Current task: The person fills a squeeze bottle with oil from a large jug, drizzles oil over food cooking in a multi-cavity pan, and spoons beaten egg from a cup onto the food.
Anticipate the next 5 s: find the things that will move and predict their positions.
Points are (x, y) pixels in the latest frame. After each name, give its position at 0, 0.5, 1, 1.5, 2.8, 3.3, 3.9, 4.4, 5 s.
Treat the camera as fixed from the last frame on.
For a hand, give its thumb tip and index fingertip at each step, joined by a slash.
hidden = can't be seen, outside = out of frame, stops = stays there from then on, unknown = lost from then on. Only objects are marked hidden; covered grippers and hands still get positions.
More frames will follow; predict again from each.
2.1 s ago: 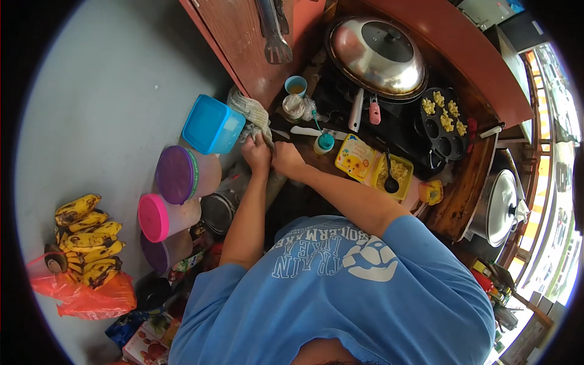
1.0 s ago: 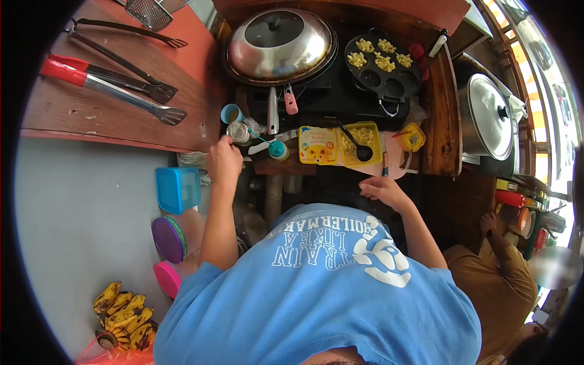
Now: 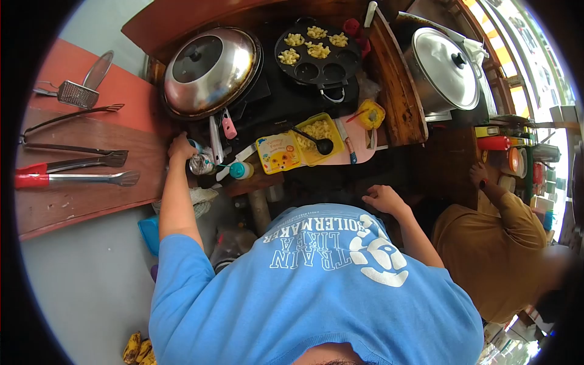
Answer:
light blue plastic cup: (194, 146) (193, 143) (183, 151) (228, 194) (408, 119) (412, 115) (392, 111) stops
left hand: (194, 151)/(184, 129) (194, 148)/(184, 127) (185, 158)/(171, 133) (241, 215)/(227, 166) (441, 135)/(449, 107) (461, 128)/(457, 102) (453, 79)/(437, 68) (443, 89)/(429, 83) (343, 136)/(329, 128)
right hand: (365, 197)/(371, 189) (364, 195)/(370, 186) (356, 188)/(361, 177) (402, 187)/(397, 168) (412, 140)/(415, 105) (412, 136)/(416, 109) (412, 134)/(416, 110) stops

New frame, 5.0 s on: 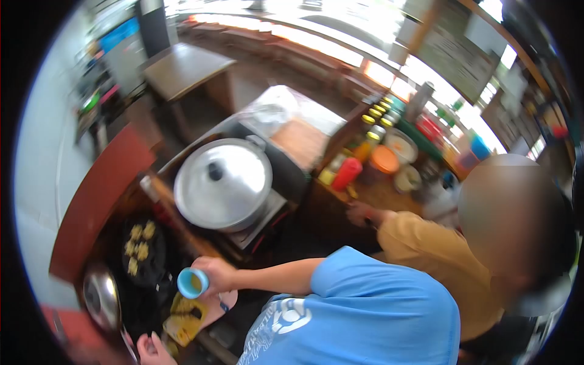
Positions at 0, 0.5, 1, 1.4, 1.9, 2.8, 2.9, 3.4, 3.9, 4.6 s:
light blue plastic cup: (193, 282) (194, 284) (195, 286) (198, 274) (196, 280) outside outside outside outside outside
left hand: (153, 337)/(145, 335) outside outside outside outside unknown
right hand: (202, 294)/(193, 271) (199, 295)/(188, 274) (198, 299)/(188, 279) (203, 293)/(195, 280) (208, 310)/(193, 295) outside outside outside outside outside

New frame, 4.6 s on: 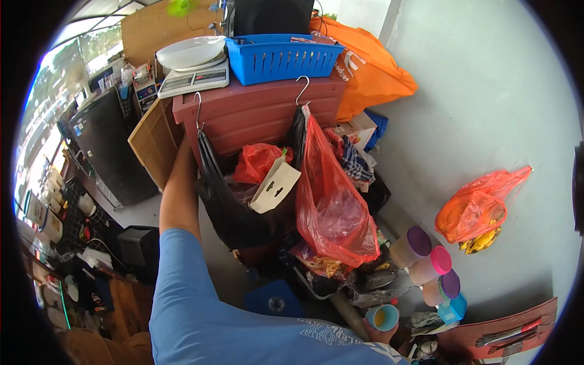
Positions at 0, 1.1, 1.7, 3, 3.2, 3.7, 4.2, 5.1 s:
light blue plastic cup: (382, 318) (376, 312) (375, 315) (377, 317) (377, 321) (384, 325) (386, 329) outside
small gold ladle with orange bowl: hidden (148, 164) (155, 213) hidden hidden hidden hidden hidden
left hand: (201, 108)/(198, 109) (114, 171)/(114, 166) (144, 177)/(146, 175) (192, 114)/(191, 120) (192, 118)/(187, 122) (273, 225)/(265, 220) (288, 252)/(279, 245) outside/(390, 339)
right hand: (362, 320)/(385, 306) (354, 314)/(375, 298) (354, 318)/(380, 299) (356, 318)/(377, 305) (362, 320)/(386, 310) (372, 327)/(390, 320) (374, 333)/(394, 323) outside

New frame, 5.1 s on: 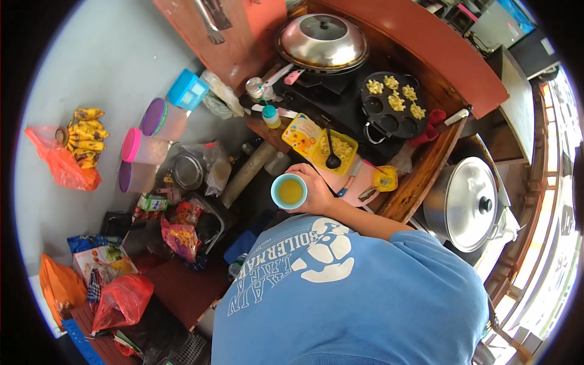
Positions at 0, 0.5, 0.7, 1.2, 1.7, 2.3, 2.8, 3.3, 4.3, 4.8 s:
light blue plastic cup: (289, 192) (344, 189) (355, 195) (355, 210) (375, 218) (374, 215) (346, 193) (337, 168) (336, 154) (336, 154)
yellow printed container lid: (302, 134) (302, 134) (302, 134) (303, 138) (309, 158) (333, 155) (324, 156) (293, 159) (284, 158) (298, 167)
yellow plastic food container: (334, 151) (334, 151) (334, 151) (334, 151) (334, 151) (334, 151) (328, 151) (297, 155) (289, 154) (302, 161)
left hand: outside/(112, 362) (248, 162)/(246, 157) (293, 146)/(289, 133) (296, 132)/(291, 134) (294, 153)/(292, 156) (322, 149)/(319, 150) (314, 150)/(309, 150) (281, 153)/(279, 153) (269, 152)/(274, 149) (276, 160)/(278, 156)
right hand: (287, 206)/(286, 178) (329, 196)/(342, 176) (337, 197)/(353, 184) (339, 201)/(358, 198) (358, 211)/(379, 204) (360, 213)/(379, 204) (329, 191)/(350, 184) (325, 165)/(347, 163) (311, 175)/(314, 175) (312, 168)/(317, 170)

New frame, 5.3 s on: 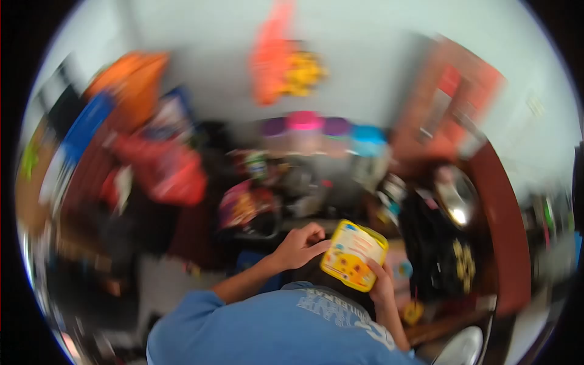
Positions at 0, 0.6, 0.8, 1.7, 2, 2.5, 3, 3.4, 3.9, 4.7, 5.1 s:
yellow printed container lid: (354, 255) (271, 249) (219, 250) (117, 257) (97, 261) (84, 246) (90, 231) (90, 215) hidden hidden hidden
yellow plastic food container: (355, 257) (244, 261) (176, 271) (112, 280) (100, 278) (90, 260) (95, 244) (92, 226) hidden hidden hidden
wooden cabinet door: hidden (64, 241) (61, 266) (55, 265) (55, 265) (62, 256) (67, 251) (67, 251) (66, 251) (77, 225) (58, 256)
left hand: (328, 244)/(321, 236) (81, 241)/(79, 246) (102, 245)/(99, 245) (97, 258)/(96, 245) (81, 266)/(84, 258) (73, 256)/(78, 248) (80, 239)/(87, 235) (85, 213)/(92, 216) (76, 291)/(77, 306) (93, 230)/(104, 229) (83, 245)/(74, 240)
right hand: (369, 259)/(366, 252) (286, 243)/(280, 235) (230, 240)/(224, 232) (142, 248)/(150, 259) (206, 244)/(209, 254) (301, 229)/(301, 237) (334, 237)/(333, 246) (337, 249)/(336, 257) (338, 257)/(336, 265) (338, 262)/(334, 265) (351, 258)/(349, 265)

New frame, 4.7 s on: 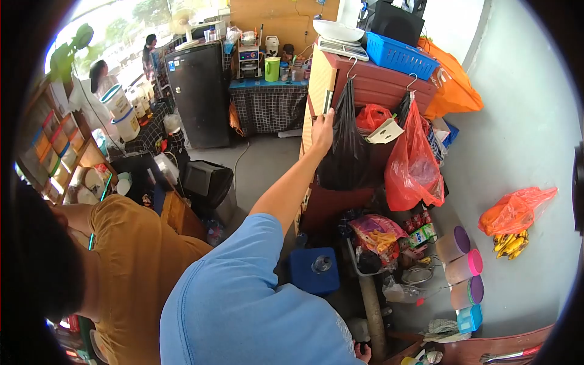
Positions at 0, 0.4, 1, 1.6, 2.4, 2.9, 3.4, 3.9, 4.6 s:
wooden cabinet door: (320, 84) (342, 88) hidden hidden hidden hidden hidden hidden hidden
small long-handled metal ladle: hidden hidden hidden hidden hidden hidden (68, 291) hidden outside
left hand: (329, 107)/(329, 117) (372, 130)/(369, 114) outside outside outside outside outside outside outside
right hand: (365, 343)/(359, 339) (377, 353)/(370, 354) outside unknown

